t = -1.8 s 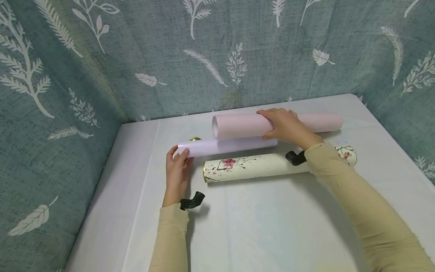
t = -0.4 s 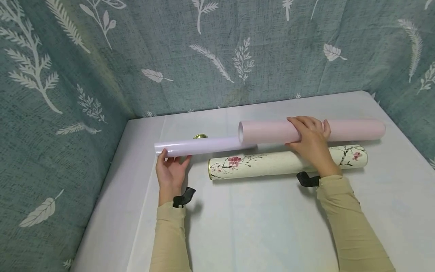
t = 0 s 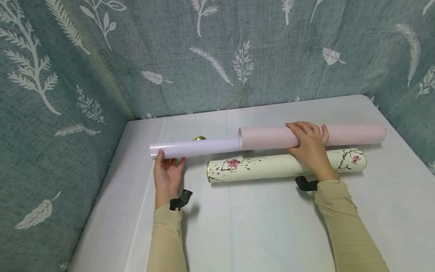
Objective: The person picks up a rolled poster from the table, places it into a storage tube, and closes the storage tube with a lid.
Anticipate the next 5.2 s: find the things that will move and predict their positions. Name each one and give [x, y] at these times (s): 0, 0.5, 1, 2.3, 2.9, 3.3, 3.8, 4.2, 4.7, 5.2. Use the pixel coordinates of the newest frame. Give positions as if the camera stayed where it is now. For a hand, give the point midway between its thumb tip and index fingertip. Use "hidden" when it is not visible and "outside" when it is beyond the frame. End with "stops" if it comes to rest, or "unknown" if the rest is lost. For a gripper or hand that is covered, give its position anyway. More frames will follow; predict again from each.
rolled white poster: [200, 147] [198, 147] [190, 147] [186, 148] [191, 148] [192, 147] [193, 147] [195, 146] stops
left hand: [159, 149] [157, 149] [147, 152] [141, 154] [146, 152] [148, 151] [148, 151] [150, 150] stops

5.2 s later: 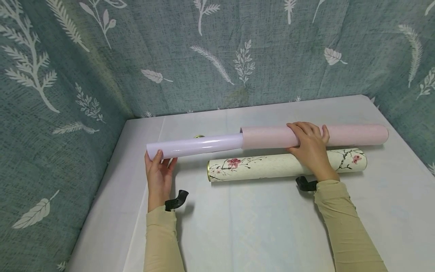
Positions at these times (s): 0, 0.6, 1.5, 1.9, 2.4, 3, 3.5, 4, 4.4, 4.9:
rolled white poster: [198, 146] [199, 145] [201, 145] [202, 145] [204, 145] [206, 144] [207, 145] [209, 145] stops
left hand: [152, 147] [152, 147] [155, 146] [156, 146] [159, 145] [165, 146] [167, 145] [170, 145] [172, 145] [174, 145]

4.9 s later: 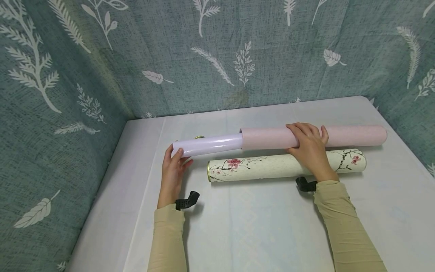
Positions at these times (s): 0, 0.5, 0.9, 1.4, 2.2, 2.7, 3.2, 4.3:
left hand: [175, 145] [176, 145] [178, 145] [180, 145] [183, 145] [185, 145] [186, 145] [192, 144]

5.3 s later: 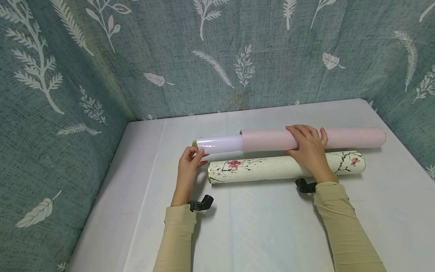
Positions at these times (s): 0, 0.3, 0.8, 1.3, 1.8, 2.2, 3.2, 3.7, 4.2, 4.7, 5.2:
rolled white poster: [220, 144] [221, 144] [222, 145] [223, 145] [224, 144] [224, 143] [228, 143] [228, 143] [230, 143] stops
left hand: [197, 151] [198, 151] [201, 152] [202, 153] [204, 153] [203, 152] [209, 152] [212, 153] [215, 153] [218, 154] [219, 154]

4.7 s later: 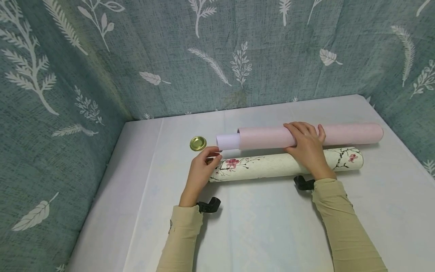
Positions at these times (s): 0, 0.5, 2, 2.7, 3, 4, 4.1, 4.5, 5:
pink storage tube: [311, 136] [310, 136] hidden [302, 137] stops
left hand: [216, 152] [217, 153] [223, 154] [225, 154] [226, 155] [225, 153] [222, 152] [206, 149] [195, 152]

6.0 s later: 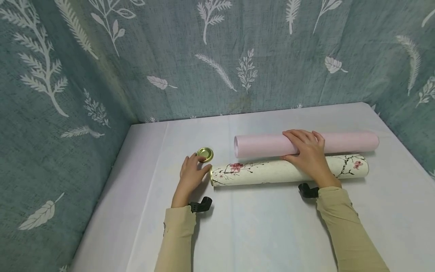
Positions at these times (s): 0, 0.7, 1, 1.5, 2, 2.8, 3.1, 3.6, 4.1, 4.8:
gold metal lid: [205, 155] [205, 165] [204, 165] [199, 161] [198, 160] [197, 159] [196, 157] [195, 157] [194, 152] [201, 151]
left hand: [203, 162] [202, 171] [202, 166] [197, 156] [198, 156] [194, 161] [194, 164] [194, 164] [189, 148] [196, 148]

